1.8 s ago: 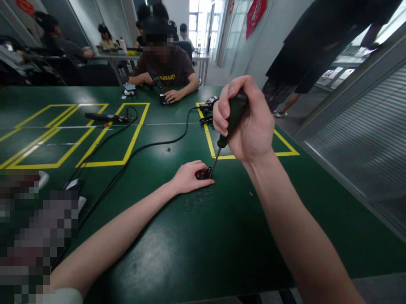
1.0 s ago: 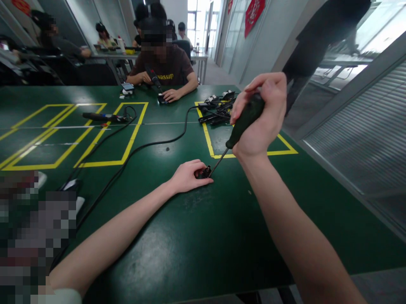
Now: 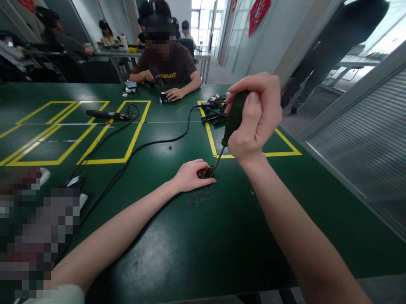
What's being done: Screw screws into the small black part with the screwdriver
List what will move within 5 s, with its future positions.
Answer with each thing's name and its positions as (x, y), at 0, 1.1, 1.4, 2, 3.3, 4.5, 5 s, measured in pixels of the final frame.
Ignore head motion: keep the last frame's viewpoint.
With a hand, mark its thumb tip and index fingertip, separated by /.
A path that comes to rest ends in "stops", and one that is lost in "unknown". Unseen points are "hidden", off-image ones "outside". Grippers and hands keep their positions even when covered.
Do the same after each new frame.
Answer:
dark green screwdriver: (229, 132) (229, 138) (226, 136) (232, 137) (233, 138) (234, 138) (237, 136)
right hand: (255, 95)/(229, 101) (229, 101)/(245, 105) (246, 102)/(232, 102) (241, 98)/(236, 101) (311, 48)/(241, 113) (304, 64)/(248, 116) (268, 73)/(244, 105)

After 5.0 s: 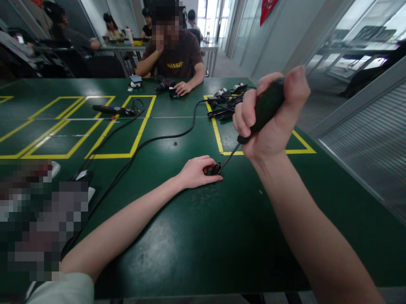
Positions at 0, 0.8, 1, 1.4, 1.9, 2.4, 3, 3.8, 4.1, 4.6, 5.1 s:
dark green screwdriver: (249, 131) (244, 132) (238, 129) (243, 135) (248, 134) (247, 132) (241, 135) (245, 130) stops
right hand: (294, 54)/(259, 96) (228, 107)/(239, 123) (214, 138)/(229, 143) (218, 151)/(231, 153) (222, 158)/(221, 135) (222, 152)/(224, 149) (223, 160)/(228, 154) (224, 155)/(231, 157) (223, 155)/(225, 156) (227, 152)/(233, 139) (220, 156)/(233, 152)

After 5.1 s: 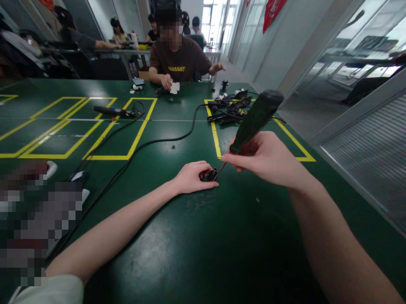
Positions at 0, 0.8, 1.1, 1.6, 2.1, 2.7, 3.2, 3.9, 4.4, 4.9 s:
dark green screwdriver: (241, 139) (236, 137) (240, 131) (238, 134) (228, 155) (234, 160) (230, 158) (232, 162) (226, 158) (230, 157)
small black part: (209, 176) (208, 176) (209, 176) (207, 178) (198, 190) stops
left hand: (219, 185)/(207, 179) (218, 185)/(208, 179) (219, 185)/(207, 180) (217, 187)/(208, 182) (209, 197)/(201, 192) (207, 197)/(201, 194) (207, 198)/(204, 190) stops
right hand: (214, 163)/(229, 159) (212, 155)/(219, 151) (221, 145)/(222, 139) (218, 153)/(221, 143) (212, 170)/(212, 163) (212, 176)/(206, 179) (212, 179)/(213, 175) (209, 181)/(207, 187) (209, 182)/(209, 183) (210, 179)/(210, 183)

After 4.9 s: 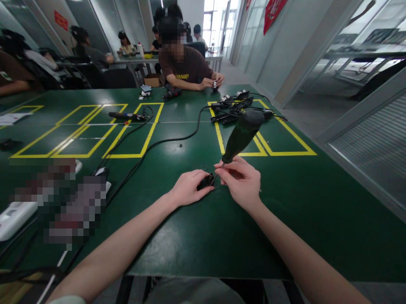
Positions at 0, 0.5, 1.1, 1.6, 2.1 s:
dark green screwdriver: (232, 149) (228, 147) (227, 143) stops
right hand: (215, 169)/(216, 173) (213, 170)/(216, 171) (213, 168)/(215, 166) (212, 170)/(209, 165) (214, 168)/(210, 165)

